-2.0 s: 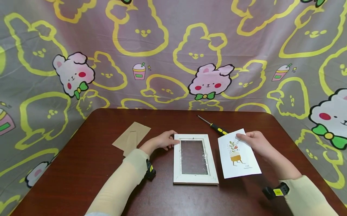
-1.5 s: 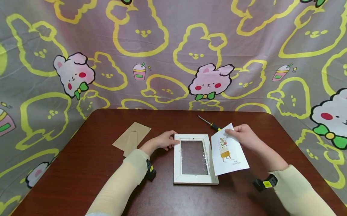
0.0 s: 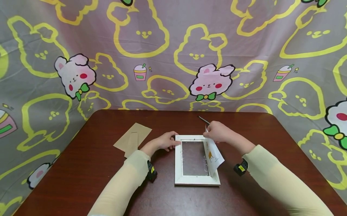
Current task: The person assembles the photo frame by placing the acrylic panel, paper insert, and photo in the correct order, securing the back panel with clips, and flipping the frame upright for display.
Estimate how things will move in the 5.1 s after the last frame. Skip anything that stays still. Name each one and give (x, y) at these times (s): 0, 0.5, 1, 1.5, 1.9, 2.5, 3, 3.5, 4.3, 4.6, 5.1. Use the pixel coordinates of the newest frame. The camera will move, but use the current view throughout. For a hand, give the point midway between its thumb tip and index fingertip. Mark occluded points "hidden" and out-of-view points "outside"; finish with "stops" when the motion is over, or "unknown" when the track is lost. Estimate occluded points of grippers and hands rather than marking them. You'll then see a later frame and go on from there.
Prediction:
white photo print with potted plant illustration: (212, 153) (208, 155) (205, 156) (203, 157) (203, 158) (201, 159) (200, 160) (197, 160) stops
right hand: (208, 137) (204, 139) (201, 142) (199, 144) (197, 144) (194, 145) (194, 146) (190, 148) (188, 155) (186, 156) (185, 158)

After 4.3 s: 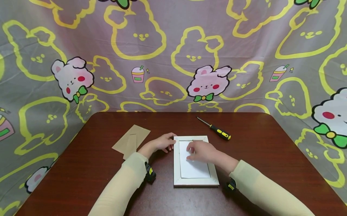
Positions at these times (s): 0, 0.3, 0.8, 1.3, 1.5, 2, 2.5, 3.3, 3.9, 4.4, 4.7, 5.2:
left hand: (177, 141) (177, 141) (177, 141) (177, 140) (177, 140) (177, 141) (177, 140) (177, 140) (177, 140) (176, 139) (172, 141) (152, 136)

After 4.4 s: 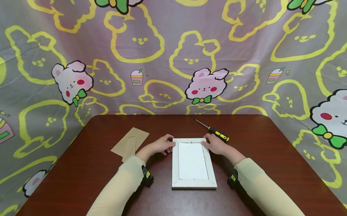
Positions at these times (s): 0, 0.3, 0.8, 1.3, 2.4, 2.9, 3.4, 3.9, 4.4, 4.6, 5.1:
brown back panel with stand: (130, 142) (130, 142) (130, 142) (131, 142) (132, 141) (131, 142) (131, 142) (131, 145) (130, 150) (131, 149) (141, 140)
left hand: (175, 142) (171, 143) (150, 139) (136, 139) (132, 138) (131, 137) (133, 141) (133, 142) (133, 145) (133, 143) (139, 134)

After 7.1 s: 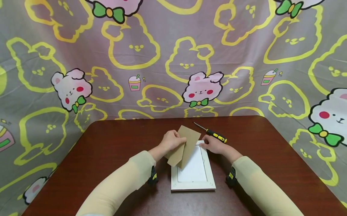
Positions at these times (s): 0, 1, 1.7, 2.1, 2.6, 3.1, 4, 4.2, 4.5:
brown back panel with stand: (183, 146) (185, 145) (184, 142) (186, 142) (190, 141) (189, 142) (189, 147) stops
left hand: (182, 140) (179, 141) (178, 138) (180, 138) (183, 139) (185, 142) (185, 146) stops

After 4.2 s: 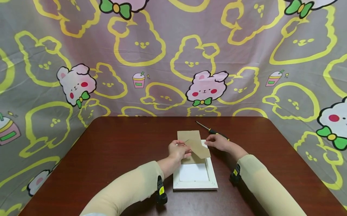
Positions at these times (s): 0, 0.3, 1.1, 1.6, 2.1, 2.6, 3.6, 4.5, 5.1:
left hand: (188, 146) (188, 146) (176, 130) (180, 134) (180, 133) (179, 134) (179, 134) (180, 134) (183, 134)

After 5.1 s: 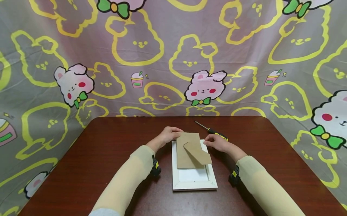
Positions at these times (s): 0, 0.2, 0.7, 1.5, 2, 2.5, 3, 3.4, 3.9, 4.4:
brown back panel with stand: (190, 150) (189, 151) (190, 151) (191, 153) (192, 157) (192, 161) stops
left hand: (182, 134) (183, 134) (182, 134) (183, 135) (183, 140) (183, 143) (184, 144) stops

